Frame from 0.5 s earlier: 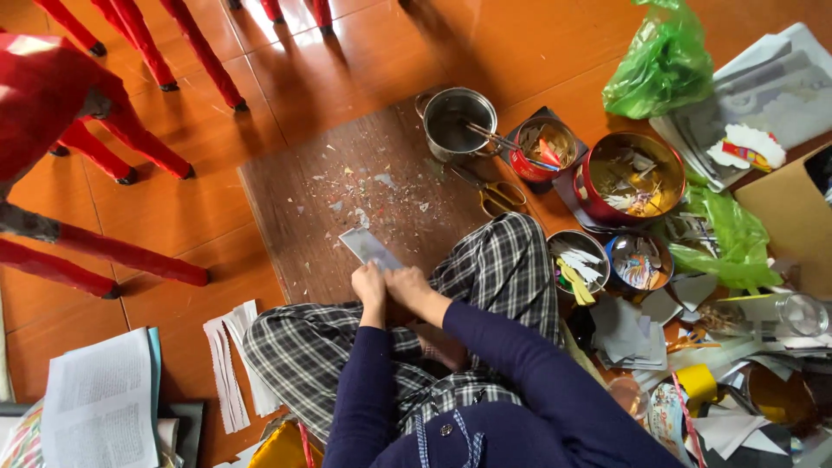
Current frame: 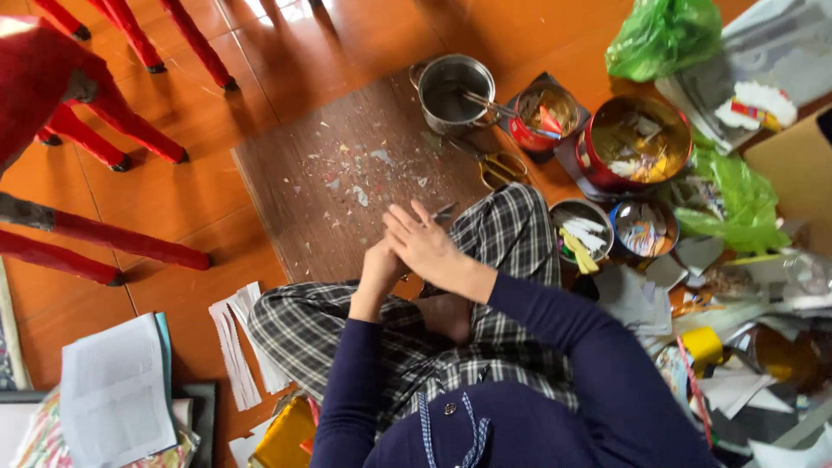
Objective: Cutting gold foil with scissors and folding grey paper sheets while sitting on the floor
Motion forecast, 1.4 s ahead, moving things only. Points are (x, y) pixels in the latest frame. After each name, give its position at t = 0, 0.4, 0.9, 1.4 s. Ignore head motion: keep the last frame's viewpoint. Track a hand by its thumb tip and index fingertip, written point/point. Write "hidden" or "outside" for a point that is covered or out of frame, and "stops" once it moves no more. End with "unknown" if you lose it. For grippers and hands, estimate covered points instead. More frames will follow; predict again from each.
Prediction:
folded grey paper sheet: (424, 227) (406, 238) (399, 244) (353, 222)
left hand: (405, 255)/(403, 249) (379, 253)/(376, 253) (390, 251)/(389, 250) (349, 238)/(350, 238)
right hand: (394, 249)/(380, 243) (419, 205)/(426, 209) (403, 217)/(412, 217) (567, 139)/(561, 150)

